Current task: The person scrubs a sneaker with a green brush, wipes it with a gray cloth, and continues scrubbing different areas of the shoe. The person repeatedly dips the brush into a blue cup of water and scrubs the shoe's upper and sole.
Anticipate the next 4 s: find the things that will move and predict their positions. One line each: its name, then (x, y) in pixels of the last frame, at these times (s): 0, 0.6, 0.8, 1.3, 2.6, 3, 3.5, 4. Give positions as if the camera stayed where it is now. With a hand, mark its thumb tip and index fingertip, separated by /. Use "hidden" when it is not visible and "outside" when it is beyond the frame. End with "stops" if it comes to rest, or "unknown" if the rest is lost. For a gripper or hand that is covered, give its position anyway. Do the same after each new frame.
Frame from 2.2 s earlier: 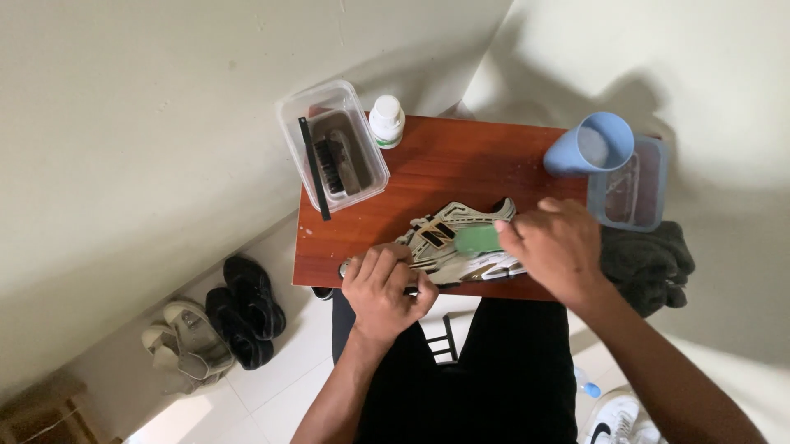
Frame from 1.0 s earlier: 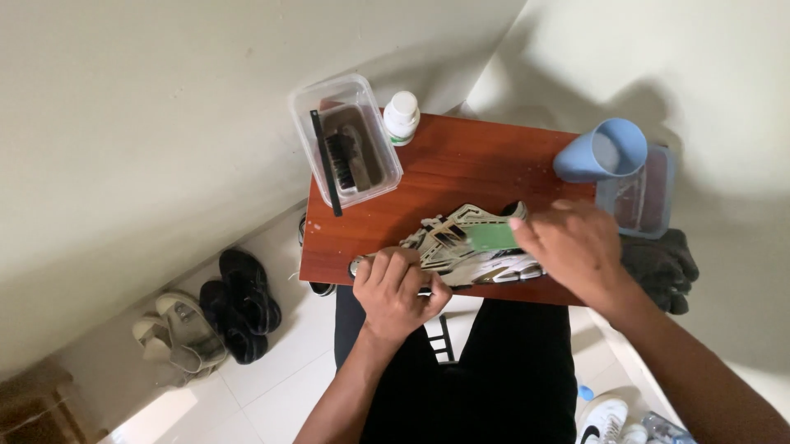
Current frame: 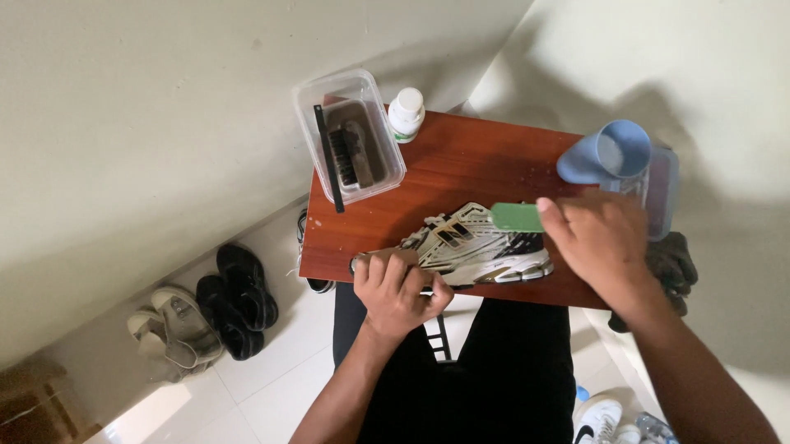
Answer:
green scrub brush: (531, 218) (473, 242) (526, 233) (504, 234) (525, 230) (522, 233) (515, 248) (524, 249)
right hand: (546, 196)/(572, 240) (477, 222)/(516, 256) (532, 220)/(575, 246) (509, 212)/(546, 249) (540, 211)/(569, 246) (526, 216)/(567, 250) (524, 228)/(557, 260) (534, 233)/(567, 259)

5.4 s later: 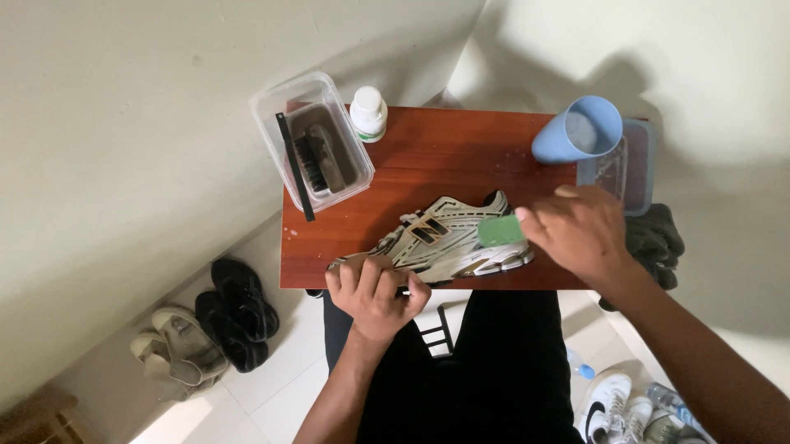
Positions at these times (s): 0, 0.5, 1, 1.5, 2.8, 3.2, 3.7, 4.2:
green scrub brush: (515, 228) (454, 254) (457, 253) (482, 246) (589, 131) (620, 140) (630, 138) (639, 139)
white and black New Balance sneaker: (431, 244) (430, 243) (427, 244) (430, 245) (471, 236) (471, 236) (471, 236) (451, 246)
left hand: (408, 274)/(398, 285) (409, 272)/(397, 283) (408, 275)/(399, 285) (408, 275)/(397, 285) (588, 176)/(591, 146) (589, 186)/(589, 156) (464, 234)/(449, 212) (424, 257)/(416, 239)
right hand: (518, 207)/(558, 237) (457, 229)/(494, 263) (464, 231)/(495, 262) (489, 231)/(526, 254) (606, 146)/(600, 160) (657, 150)/(643, 145) (652, 168)/(672, 167) (648, 159)/(628, 167)

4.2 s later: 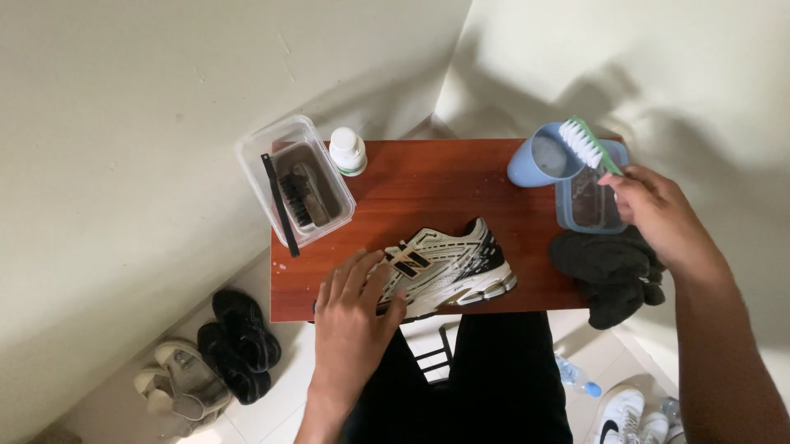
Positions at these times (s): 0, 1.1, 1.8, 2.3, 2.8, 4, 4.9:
green scrub brush: (602, 160) (492, 266) (440, 281) (481, 261) (484, 266) (454, 258) (438, 269)
white and black New Balance sneaker: (422, 275) (410, 274) (402, 272) stops
left hand: (398, 287)/(389, 270) (394, 297)/(386, 271) (396, 300)/(385, 269) (407, 297)/(383, 269) (411, 300)/(385, 270) (411, 301)/(379, 268) (416, 302)/(371, 263)
right hand: (612, 180)/(596, 187) (500, 248)/(533, 259) (447, 258)/(475, 278) (492, 240)/(519, 266) (496, 245)/(524, 272) (460, 236)/(495, 269) (443, 246)/(478, 273)

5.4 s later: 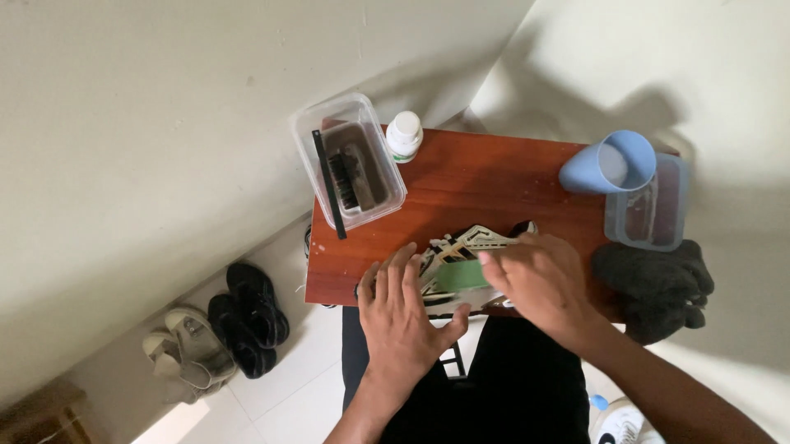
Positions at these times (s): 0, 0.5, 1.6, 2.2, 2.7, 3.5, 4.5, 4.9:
green scrub brush: (474, 274) (493, 283) (494, 279) (525, 266) (527, 265) (504, 274) (503, 249) (553, 245)
right hand: (484, 251)/(514, 284) (506, 264)/(532, 287) (504, 264)/(536, 287) (530, 245)/(564, 278) (532, 245)/(568, 272) (506, 254)/(545, 284) (508, 233)/(544, 265) (565, 226)/(603, 264)

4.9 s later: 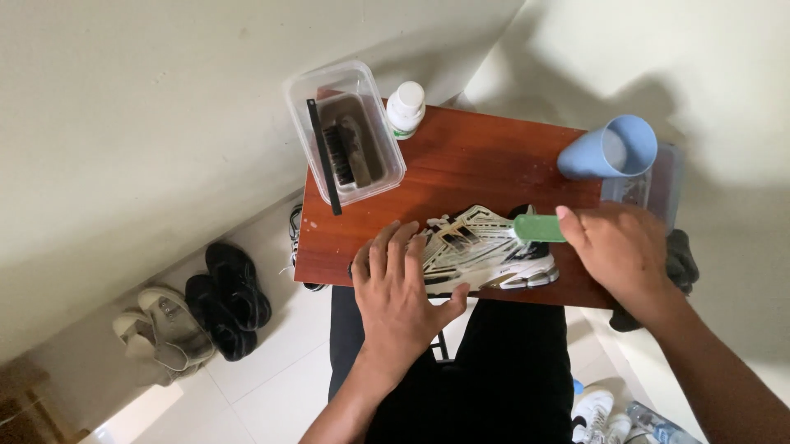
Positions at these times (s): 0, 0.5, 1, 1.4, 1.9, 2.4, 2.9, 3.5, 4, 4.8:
green scrub brush: (551, 228) (533, 224) (549, 227) (527, 212) (534, 226) (543, 229) (542, 231) (465, 226) (509, 239) (505, 261)
right hand: (564, 210)/(599, 249) (538, 206)/(578, 243) (561, 212)/(595, 250) (536, 196)/(566, 241) (544, 209)/(581, 247) (555, 213)/(593, 249) (553, 219)/(587, 255) (469, 208)/(509, 242) (516, 223)/(547, 258) (515, 243)/(544, 280)

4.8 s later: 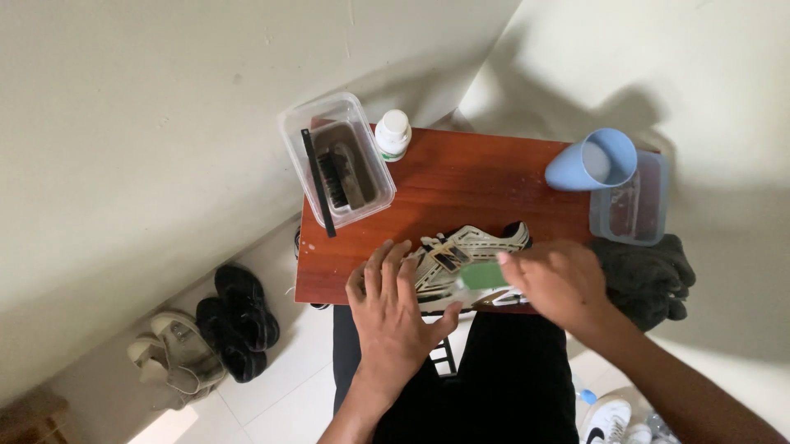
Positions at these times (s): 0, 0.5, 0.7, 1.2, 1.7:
green scrub brush: (496, 274) (527, 269) (454, 275) (479, 260) (545, 248)
right hand: (504, 255)/(535, 290) (539, 254)/(569, 282) (463, 254)/(494, 290) (488, 242)/(524, 278) (553, 248)/(555, 256)

